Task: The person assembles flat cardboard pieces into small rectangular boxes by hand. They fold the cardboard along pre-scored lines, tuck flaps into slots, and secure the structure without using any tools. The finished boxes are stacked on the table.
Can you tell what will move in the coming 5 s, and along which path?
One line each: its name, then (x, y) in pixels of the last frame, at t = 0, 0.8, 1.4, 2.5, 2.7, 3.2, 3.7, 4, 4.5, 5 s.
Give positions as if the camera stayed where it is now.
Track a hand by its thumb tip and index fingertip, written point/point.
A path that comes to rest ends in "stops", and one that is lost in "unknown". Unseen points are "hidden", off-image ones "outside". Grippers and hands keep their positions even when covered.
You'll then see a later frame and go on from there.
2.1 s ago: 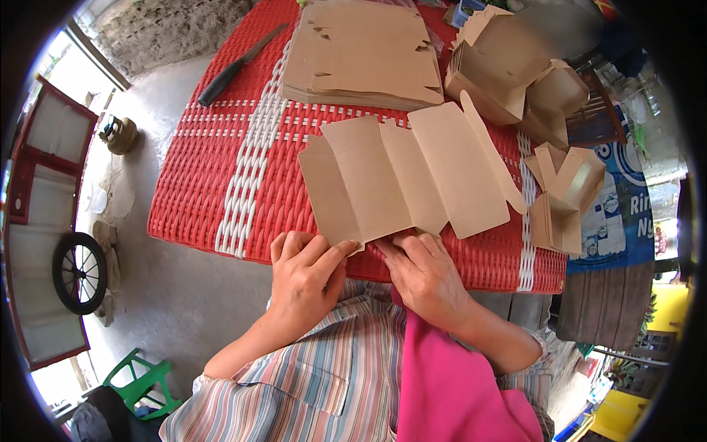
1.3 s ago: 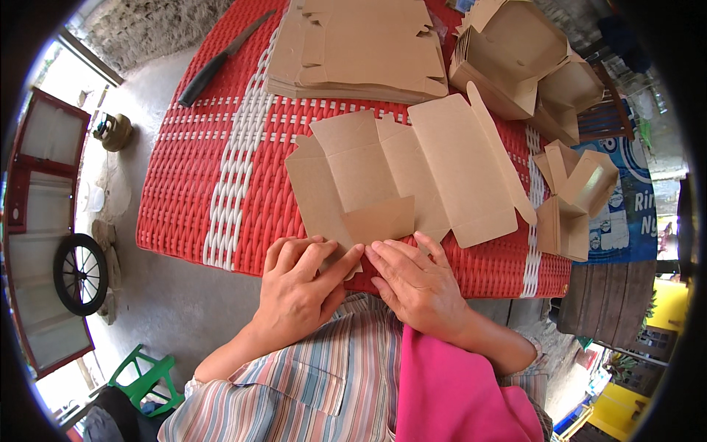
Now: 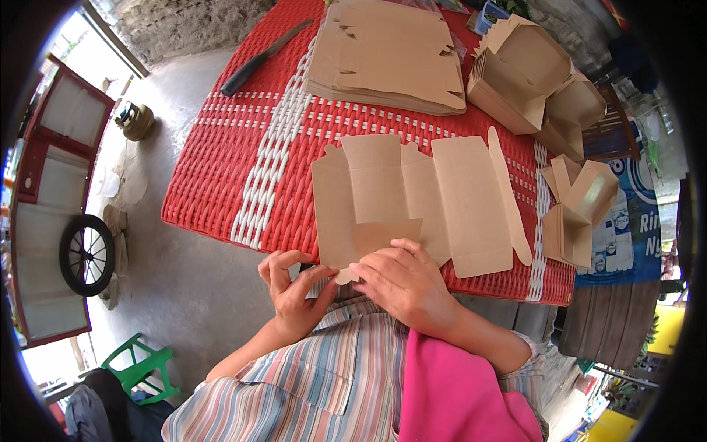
brown cardboard box blank: (420, 204) (420, 204) (418, 200) (414, 200) (413, 200) (415, 199) (412, 198) (412, 198) (400, 208) (405, 202)
left hand: (331, 279)/(327, 269) (331, 267)/(324, 257) (314, 267)/(332, 251) (391, 272)/(408, 252) (389, 275)/(416, 255) (389, 277)/(418, 250) (385, 274)/(407, 251) (377, 271)/(399, 251) (394, 297)/(410, 281) (408, 265)/(414, 255)
right hand: (366, 287)/(356, 267) (361, 286)/(347, 263) (427, 277)/(420, 251) (417, 255)/(429, 254) (417, 239)/(428, 240) (431, 273)/(431, 254) (431, 277)/(432, 260) (450, 285)/(460, 244) (435, 305)/(438, 279) (449, 273)/(452, 261)

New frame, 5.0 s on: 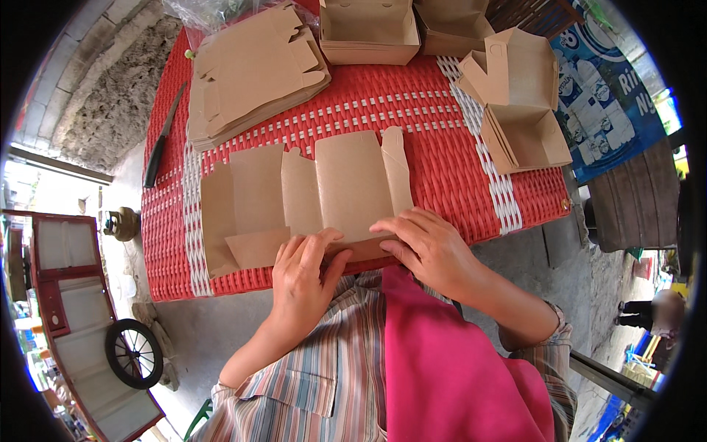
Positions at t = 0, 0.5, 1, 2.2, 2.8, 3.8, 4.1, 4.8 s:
brown cardboard box blank: (304, 201) (304, 198) (304, 199) (304, 200) (300, 226) (365, 200) (357, 197) (353, 189)
left hand: (341, 255)/(338, 245) (345, 275)/(353, 252) (343, 277)/(350, 251) (341, 275)/(350, 251) (328, 287)/(334, 283) (309, 285)/(308, 268) (304, 293)/(300, 276) (300, 272)/(287, 278)
right hand: (383, 247)/(381, 233) (389, 271)/(370, 256) (411, 273)/(386, 254) (424, 257)/(413, 237) (448, 217)/(453, 178) (366, 273)/(337, 250) (361, 277)/(328, 260) (328, 256)/(328, 249)

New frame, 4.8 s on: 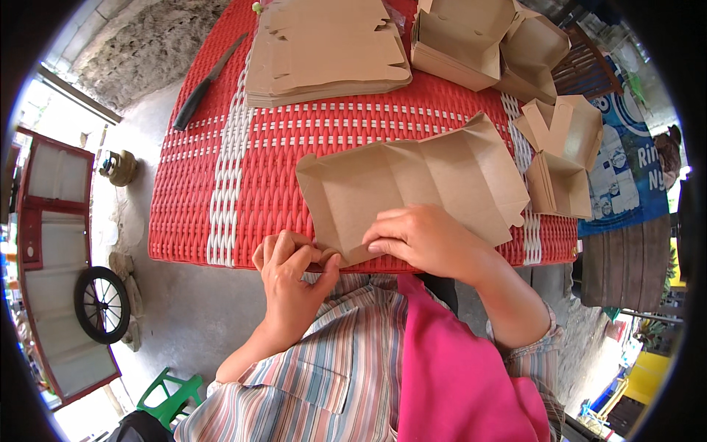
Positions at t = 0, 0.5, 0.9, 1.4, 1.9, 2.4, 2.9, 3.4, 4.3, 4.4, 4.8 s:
brown cardboard box blank: (412, 191) (412, 186) (412, 189) (412, 190) (413, 187) (402, 183) (395, 194) (392, 187) stops
left hand: (333, 261)/(320, 264) (334, 267)/(338, 250) (340, 280)/(351, 252) (335, 279)/(348, 250) (320, 283)/(334, 252) (328, 275)/(337, 242) (400, 267)/(402, 239) (409, 234)/(411, 206) (400, 262)/(407, 248) (400, 258)/(408, 245) (389, 249)/(411, 235)
right hand: (374, 251)/(372, 243) (367, 233)/(366, 221) (378, 270)/(361, 247) (405, 256)/(397, 241) (413, 255)/(407, 235) (432, 278)/(432, 235) (451, 262)/(441, 244) (444, 216)/(440, 194) (443, 255)/(436, 238) (449, 252)/(443, 237) (465, 254)/(462, 232)

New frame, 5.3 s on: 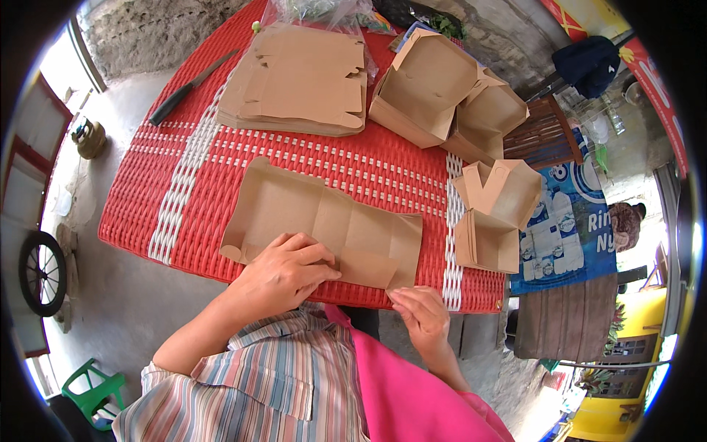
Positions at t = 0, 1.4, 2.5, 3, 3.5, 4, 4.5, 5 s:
brown cardboard box blank: (329, 229) (329, 233) (332, 176) (278, 173) (243, 217) (281, 147) (266, 170) (252, 234)
left hand: (321, 282)/(333, 276) (291, 271)/(301, 256) (335, 302)/(356, 262) (330, 249)/(330, 239) (325, 246)/(322, 238) (326, 245)/(322, 239) (327, 241)/(330, 230) (328, 244)/(329, 235)
right hand: (392, 306)/(394, 291) (418, 310)/(422, 295) (356, 266)/(354, 239) (352, 240)/(356, 240) (348, 246)/(355, 246) (342, 250)/(349, 252) (341, 247)/(348, 245) (341, 249)/(346, 242)

